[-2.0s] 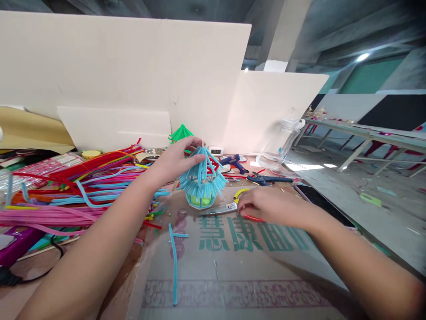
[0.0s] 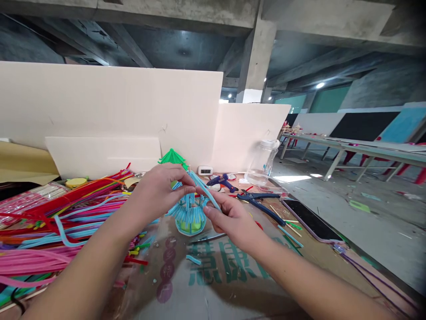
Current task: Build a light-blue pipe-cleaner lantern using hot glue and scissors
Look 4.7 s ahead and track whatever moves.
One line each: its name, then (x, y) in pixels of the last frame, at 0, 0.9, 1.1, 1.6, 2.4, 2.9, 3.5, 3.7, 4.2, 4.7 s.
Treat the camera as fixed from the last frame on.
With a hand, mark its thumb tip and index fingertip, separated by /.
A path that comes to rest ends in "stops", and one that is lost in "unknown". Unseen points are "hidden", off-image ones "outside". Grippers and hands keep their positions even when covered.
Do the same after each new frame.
light-blue pipe-cleaner lantern: (190, 210) (190, 210) (190, 210) (190, 210) (193, 204) (187, 203) (186, 205) (185, 206) stops
long light-blue pipe cleaner: (205, 190) (218, 189) (205, 191) (170, 159) (184, 174) (177, 173) stops
dark-blue hot glue gun: (222, 181) (222, 181) (222, 181) (222, 181) (221, 181) (222, 170) (236, 174) (234, 182) (234, 184) (229, 190)
left hand: (197, 186)/(194, 189) (182, 167)/(180, 172) (200, 180)/(200, 179) (177, 156)/(180, 163) (192, 177)/(187, 171) (187, 177)/(184, 170) (186, 172)/(185, 173) stops
right hand: (201, 207)/(190, 194) (215, 190)/(219, 195) (209, 201)/(213, 207) (211, 198)/(216, 204) (226, 187)/(228, 182) (223, 178)/(224, 181) (226, 183)/(224, 190) (222, 191)/(218, 194) (219, 195)/(212, 189) (218, 200)/(220, 198)

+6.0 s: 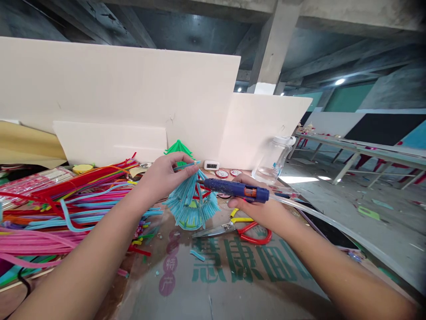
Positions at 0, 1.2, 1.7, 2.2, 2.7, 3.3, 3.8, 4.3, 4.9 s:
dark-blue hot glue gun: (236, 189) (236, 190) (236, 191) (234, 192) (232, 193) (230, 198) (229, 199) (230, 200) (231, 202)
right hand: (223, 201)/(230, 192) (223, 203)/(234, 196) (223, 204)/(232, 197) (224, 205)/(228, 195) (223, 207)/(228, 199) (219, 212)/(225, 199) (218, 214)/(226, 200) (219, 215)/(226, 199) (219, 217)/(226, 203)

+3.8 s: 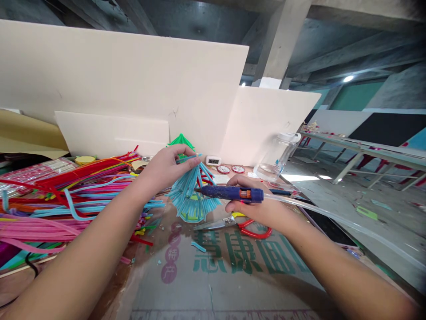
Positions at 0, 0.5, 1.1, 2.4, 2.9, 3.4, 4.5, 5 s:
dark-blue hot glue gun: (232, 193) (233, 195) (224, 181) hidden hidden hidden hidden hidden
right hand: (220, 207)/(228, 194) (222, 208)/(229, 193) (222, 211)/(229, 197) (221, 214)/(229, 198) (225, 206)/(232, 193) (225, 208)/(231, 194) (225, 199)/(235, 188) (249, 167)/(248, 170)

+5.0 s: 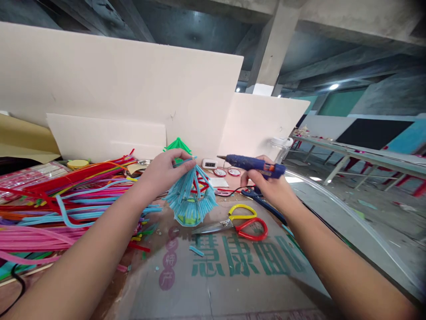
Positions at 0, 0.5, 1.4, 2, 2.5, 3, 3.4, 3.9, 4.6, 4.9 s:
long light-blue pipe cleaner: (188, 160) (162, 140) (195, 183) (195, 182) (196, 182) (195, 182) (197, 183) (209, 191) (211, 198) (220, 198)
dark-blue hot glue gun: (253, 164) (225, 171) (226, 177) (228, 174) (221, 171) (223, 173) stops
left hand: (197, 161)/(192, 165) (168, 138)/(172, 143) (195, 158)/(194, 167) (195, 158)/(193, 165) (196, 159)/(192, 167) (196, 158)/(191, 167) (196, 158)/(193, 167) (211, 173)/(207, 177) (209, 169)/(201, 177) (196, 148)/(191, 155)
right hand: (245, 171)/(245, 174) (224, 177)/(226, 177) (236, 180)/(240, 182) (233, 181)/(233, 178) (224, 179)/(225, 177) (228, 181)/(229, 178) (238, 183)/(241, 186) (204, 190)/(204, 196) (206, 191)/(206, 198) (214, 185)/(215, 192)

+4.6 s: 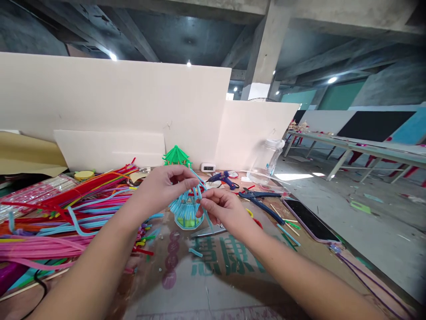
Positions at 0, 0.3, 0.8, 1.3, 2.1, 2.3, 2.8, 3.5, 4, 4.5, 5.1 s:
light-blue pipe-cleaner lantern: (187, 206) (187, 206) (193, 194) (202, 189) stops
long light-blue pipe cleaner: (203, 204) (212, 204) (219, 192) (224, 190) (220, 202) (219, 203) (217, 204) (210, 205) (208, 203) (211, 204) (211, 205)
left hand: (200, 179)/(195, 185) (188, 160)/(185, 165) (196, 166)/(192, 170) (207, 162)/(203, 167) (210, 165)/(205, 169) stops
right hand: (199, 199)/(200, 203) (206, 192)/(208, 198) (215, 184)/(217, 190) (220, 182)/(222, 189) (215, 198)/(220, 203) (216, 199)/(219, 204) (214, 196)/(217, 202) (211, 198)/(210, 201) (210, 199)/(208, 205) (213, 200)/(213, 208) (212, 198)/(211, 192)

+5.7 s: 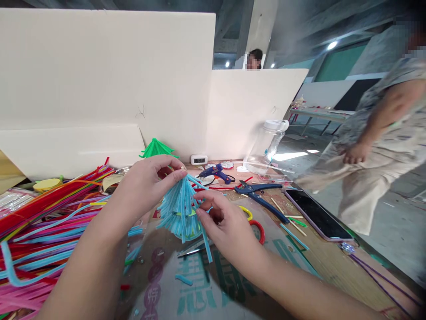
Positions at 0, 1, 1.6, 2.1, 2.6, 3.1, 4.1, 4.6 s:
light-blue pipe-cleaner lantern: (182, 208) (180, 204) (179, 204) (180, 204) (182, 208) (188, 214) (193, 203) (196, 203)
long light-blue pipe cleaner: (199, 219) (195, 211) (193, 220) (192, 220) (195, 218) (195, 218) (195, 212) (195, 208)
left hand: (188, 170)/(184, 175) (183, 164)/(182, 171) (185, 168)/(183, 173) (186, 169)/(184, 173) (182, 177)/(182, 169) (179, 184)/(173, 164) (197, 215)/(191, 165) (197, 211)/(195, 166)
right hand: (200, 211)/(193, 198) (195, 209)/(195, 210) (187, 216)/(193, 222) (185, 214)/(195, 218) (200, 208)/(206, 222) (215, 208)/(211, 204) (203, 205)/(195, 202) (204, 204)/(197, 202)

